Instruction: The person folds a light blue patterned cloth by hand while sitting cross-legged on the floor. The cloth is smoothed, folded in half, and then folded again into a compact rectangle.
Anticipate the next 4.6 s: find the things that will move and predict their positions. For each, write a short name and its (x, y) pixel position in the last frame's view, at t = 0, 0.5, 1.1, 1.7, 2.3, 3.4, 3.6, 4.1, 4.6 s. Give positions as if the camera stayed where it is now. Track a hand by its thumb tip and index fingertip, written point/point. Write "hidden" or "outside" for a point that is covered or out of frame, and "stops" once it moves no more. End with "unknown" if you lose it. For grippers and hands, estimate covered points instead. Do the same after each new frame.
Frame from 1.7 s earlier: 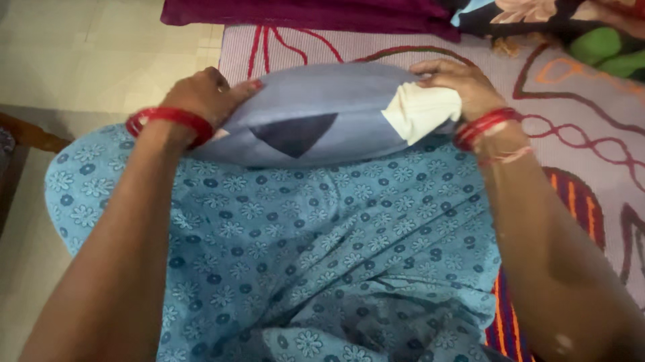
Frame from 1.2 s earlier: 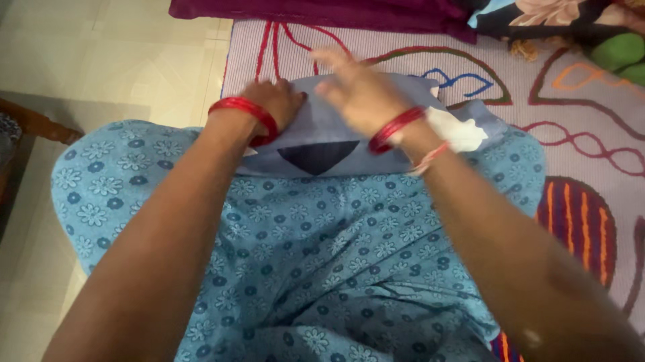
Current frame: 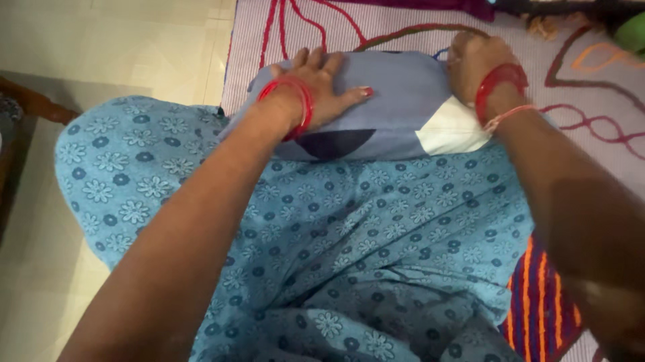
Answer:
light blue patterned pillow: (363, 106) (361, 102) (357, 99) (354, 97) (346, 98) (353, 108) (346, 106) (356, 104) (350, 115)
left hand: (367, 93)/(339, 52) (366, 94)/(334, 52) (317, 66)/(298, 56) (314, 65)/(292, 59) (305, 61)/(284, 70) (307, 72)/(297, 80) (306, 72)/(300, 74) (310, 75)/(303, 74) (275, 77)/(262, 101)
right hand: (443, 59)/(447, 54) (462, 66)/(463, 64) (394, 78)/(404, 53) (382, 58)/(388, 41) (376, 51)/(379, 43) (369, 57)/(374, 30) (346, 86)/(350, 60) (383, 71)/(385, 51) (425, 72)/(433, 78)

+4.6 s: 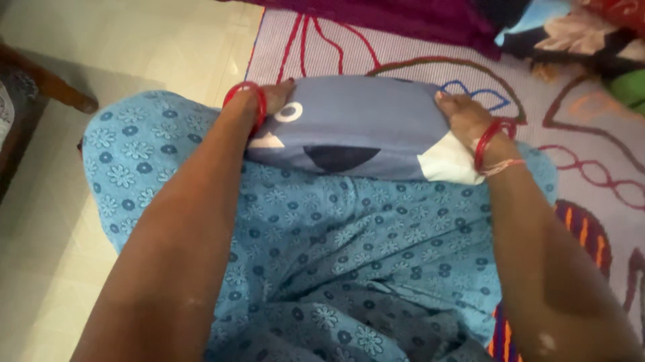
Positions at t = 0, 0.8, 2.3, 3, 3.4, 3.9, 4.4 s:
light blue patterned pillow: (361, 126) (392, 91) outside outside outside outside outside
left hand: (294, 80)/(278, 102) (334, 115)/(268, 62) outside outside outside outside outside
right hand: (438, 94)/(444, 100) (481, 126)/(495, 73) outside outside outside outside outside

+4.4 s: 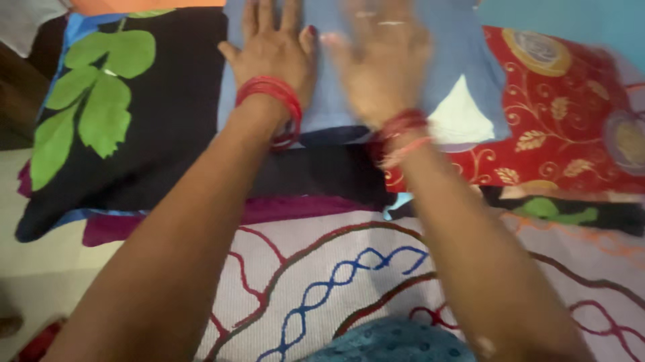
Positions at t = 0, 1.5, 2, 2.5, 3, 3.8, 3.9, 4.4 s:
left hand: (309, 33)/outside (231, 141)/(212, 98) (161, 224)/(144, 141) (148, 146)/(157, 119) (162, 156)/(135, 114) (376, 190)/(395, 164) (374, 180)/(395, 148) (380, 158)/(398, 136)
right hand: (345, 32)/outside (390, 46)/(410, 16) (174, 184)/(174, 129) (182, 188)/(175, 144) (207, 232)/(190, 190) (402, 160)/(390, 167) (398, 154)/(386, 165) (391, 167)/(385, 184)

